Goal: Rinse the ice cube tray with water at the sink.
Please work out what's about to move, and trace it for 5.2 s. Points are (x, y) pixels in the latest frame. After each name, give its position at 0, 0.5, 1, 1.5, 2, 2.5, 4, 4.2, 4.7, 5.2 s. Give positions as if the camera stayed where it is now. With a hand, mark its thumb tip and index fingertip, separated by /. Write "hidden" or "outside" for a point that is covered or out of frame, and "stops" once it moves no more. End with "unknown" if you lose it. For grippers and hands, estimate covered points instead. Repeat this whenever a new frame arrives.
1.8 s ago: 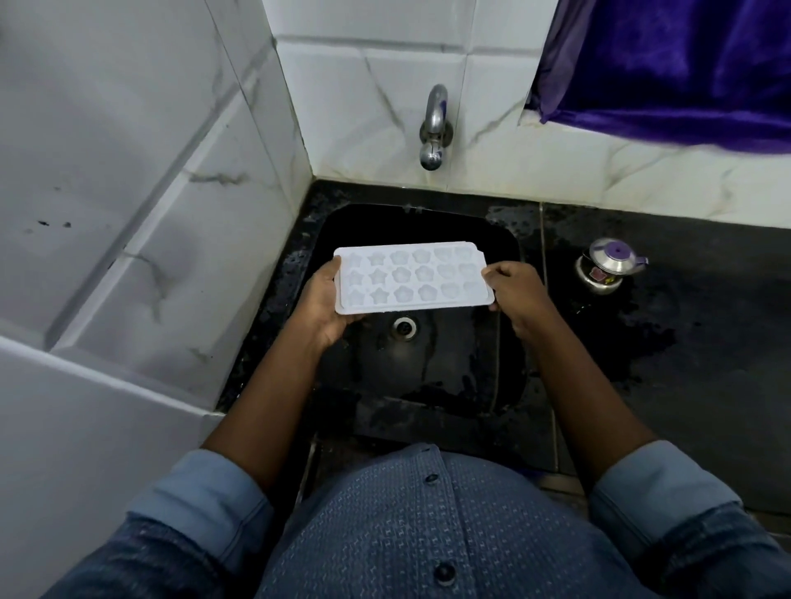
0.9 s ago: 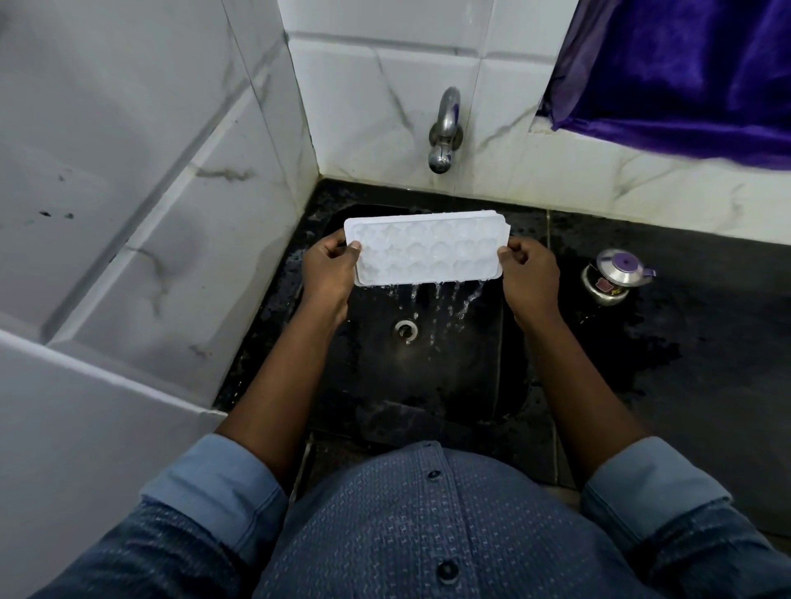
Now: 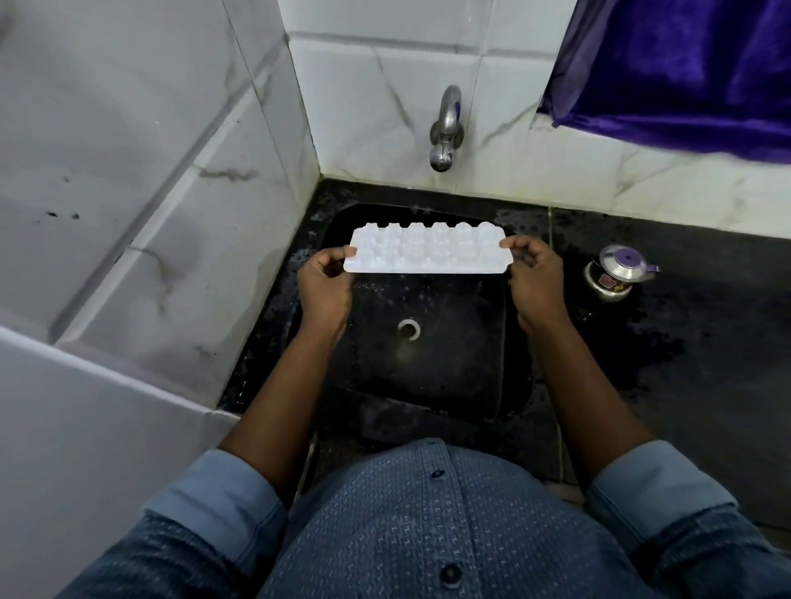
white ice cube tray: (429, 248) (428, 252) (428, 247) (425, 251) (400, 228) (396, 218) (430, 244) (456, 237) (469, 208) (414, 208)
left hand: (362, 268)/(355, 258) (356, 271)/(352, 257) (360, 264)/(357, 251) (358, 232)/(365, 231) (335, 203)/(356, 215) (331, 201)/(354, 207) (372, 229)/(391, 235) (396, 222)/(414, 229) (405, 189)/(430, 201) (358, 189)/(382, 200)
right hand: (506, 267)/(499, 249) (502, 268)/(497, 255) (499, 263)/(496, 251) (502, 248)/(495, 257) (467, 182)/(464, 199) (442, 158)/(441, 168) (487, 216)/(487, 230) (515, 214)/(509, 220) (528, 188)/(528, 201) (470, 187)/(471, 198)

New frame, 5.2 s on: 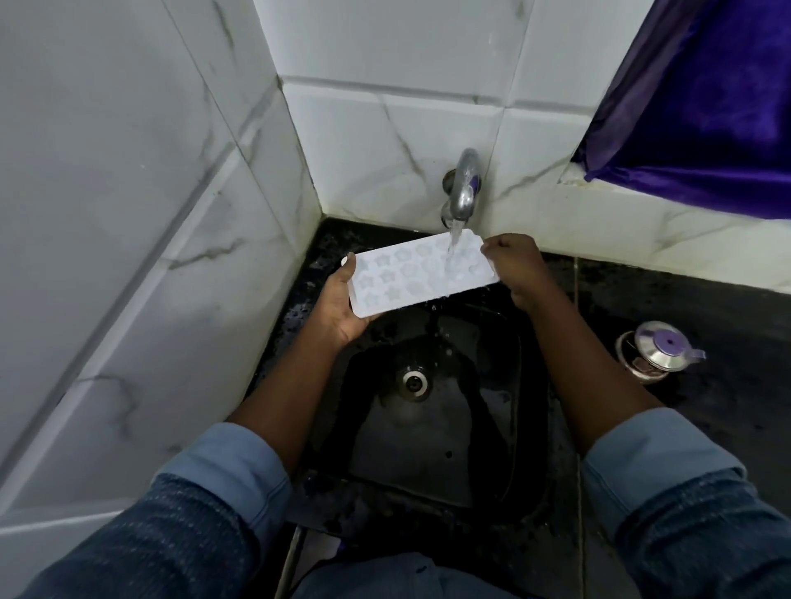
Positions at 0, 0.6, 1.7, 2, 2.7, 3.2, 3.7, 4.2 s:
white ice cube tray: (421, 273) (429, 309) (422, 313) (416, 317) (432, 304) (428, 302) (430, 305) (454, 296)
left hand: (358, 254)/(386, 263) (357, 288)/(394, 299) (340, 306)/(394, 307) (335, 308)/(385, 310) (361, 305)/(394, 301) (356, 300)/(386, 296) (352, 301)/(396, 301) (381, 289)/(426, 293)
right hand: (486, 251)/(488, 262) (488, 285)/(488, 286) (383, 341)/(399, 293) (402, 327)/(424, 282) (368, 352)/(373, 299) (360, 355)/(367, 296) (425, 318)/(451, 270) (411, 355)/(414, 298)

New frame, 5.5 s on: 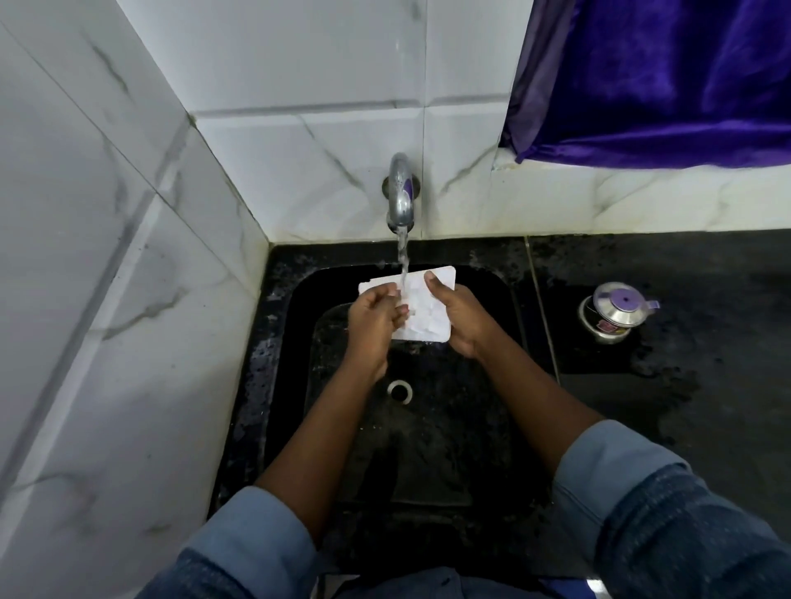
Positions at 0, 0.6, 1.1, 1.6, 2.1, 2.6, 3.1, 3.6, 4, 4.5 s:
white ice cube tray: (410, 305) (419, 314) (436, 315) (414, 310) (399, 318) (390, 314) (392, 319) (392, 320) (416, 322) (416, 312)
left hand: (397, 296)/(402, 291) (359, 280)/(371, 296) (386, 299)/(395, 298) (372, 301)/(393, 301) (354, 318)/(368, 312) (353, 309)/(363, 310) (354, 319)/(367, 313) (367, 312)/(379, 313) (395, 313)/(407, 306) (399, 257)/(415, 279)
right hand: (426, 278)/(410, 290) (453, 277)/(455, 296) (480, 279)/(498, 281) (378, 308)/(396, 284) (413, 293)/(439, 281) (382, 296)/(399, 274) (363, 310)/(375, 281) (370, 299)/(390, 290) (409, 310)/(403, 303) (424, 360)/(418, 308)

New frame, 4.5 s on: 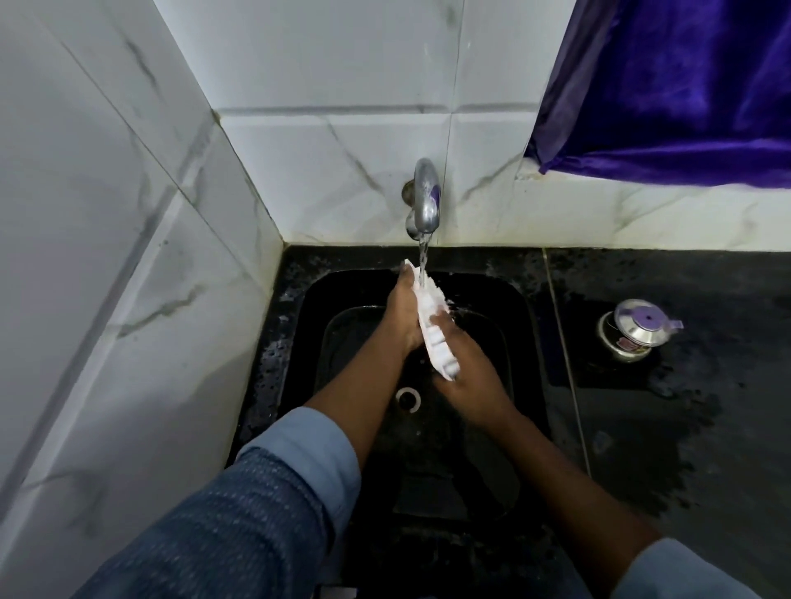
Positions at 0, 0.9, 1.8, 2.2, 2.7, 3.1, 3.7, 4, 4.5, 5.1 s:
white ice cube tray: (433, 321) (445, 324) (409, 341) (413, 350) (417, 324) (450, 324) (393, 311) (410, 325) (469, 335) (375, 338)
left hand: (417, 264)/(432, 287) (403, 281)/(381, 263) (407, 314)/(405, 302) (413, 328)/(421, 331) (366, 312)/(348, 319) (389, 329)/(395, 317) (399, 327)/(398, 315) (369, 335)/(368, 326) (404, 350)/(410, 340) (330, 319)/(328, 318)
right hand: (439, 371)/(436, 317) (459, 328)/(461, 315) (454, 336)/(438, 348) (422, 310)/(404, 327) (444, 307)/(425, 313) (488, 315)/(479, 315) (405, 302)/(388, 314) (451, 312)/(437, 325) (516, 310)/(515, 334) (421, 342)/(417, 346)

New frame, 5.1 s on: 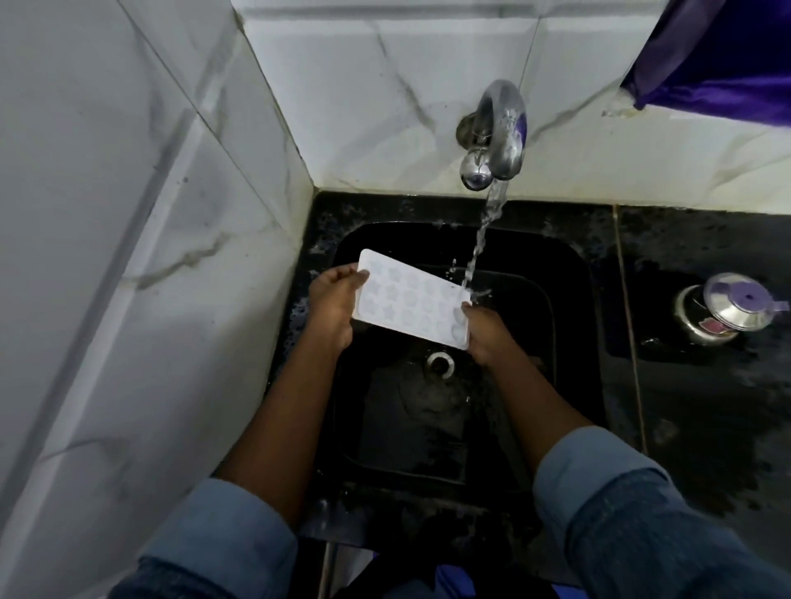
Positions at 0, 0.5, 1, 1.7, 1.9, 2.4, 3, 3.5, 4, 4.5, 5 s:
white ice cube tray: (413, 300) (471, 283) (457, 289) (416, 333) (410, 338) (416, 347) (444, 294) (498, 281) (510, 289) (499, 309) (510, 308)
left hand: (366, 277)/(363, 276) (410, 286)/(419, 284) (386, 292)/(394, 284) (368, 334)/(375, 318) (361, 337)/(365, 323) (369, 342)/(375, 326) (361, 318)/(361, 294) (349, 340)/(352, 302) (353, 338)/(359, 302) (355, 341)/(358, 299) (366, 354)/(373, 318)
right hand: (462, 307)/(456, 310) (535, 230)/(541, 242) (477, 164)/(467, 172) (436, 341)/(447, 291) (423, 348)/(434, 287) (470, 326)/(484, 295) (537, 271)/(534, 271) (687, 272)/(669, 236) (694, 302)/(673, 270) (676, 321)/(647, 301) (680, 327)/(661, 307)

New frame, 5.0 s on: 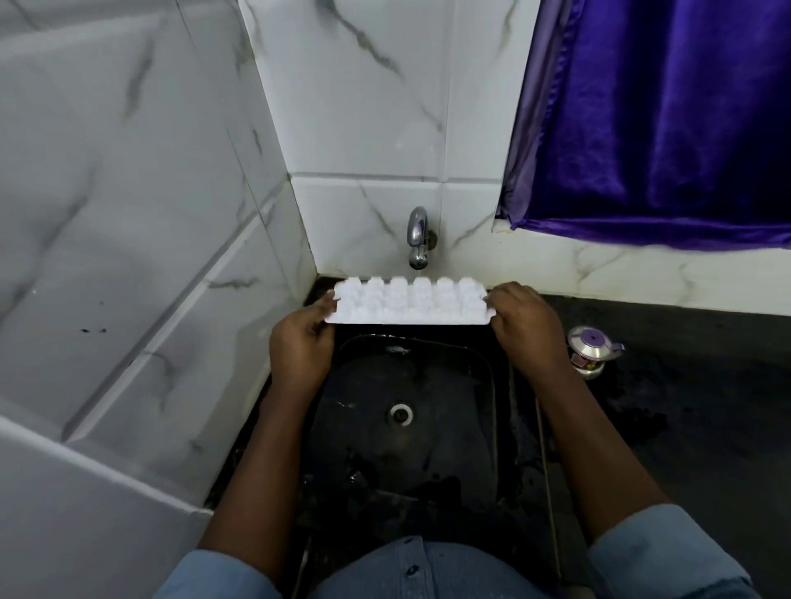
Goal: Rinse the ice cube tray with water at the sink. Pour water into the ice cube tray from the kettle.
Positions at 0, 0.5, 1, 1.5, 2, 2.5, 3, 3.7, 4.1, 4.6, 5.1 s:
white ice cube tray: (410, 303) (414, 296) (412, 330) (443, 356) (531, 392) (526, 403) (537, 401) (572, 376) (584, 384) (590, 384) (581, 380)
small steel kettle with purple lid: (590, 351) (590, 351) (590, 351) (590, 351) (590, 351) (588, 349) (618, 345) (754, 319) (751, 334) (737, 322) (738, 319)
left hand: (329, 326)/(336, 306) (329, 317)/(332, 298) (348, 331)/(352, 322) (388, 336)/(394, 331) (469, 362)/(483, 369) (465, 384)/(482, 385) (468, 353)/(488, 369) (493, 326)/(516, 323) (496, 342)/(523, 335) (506, 339)/(528, 335) (500, 339)/(518, 334)
right hand: (505, 319)/(492, 307) (510, 320)/(496, 304) (488, 344)/(488, 342) (612, 344)/(611, 365) (634, 329)/(629, 344) (608, 332)/(611, 353) (642, 330)/(643, 346) (784, 275)/outside (764, 286)/outside (743, 274)/(766, 296) (737, 268)/(763, 292)

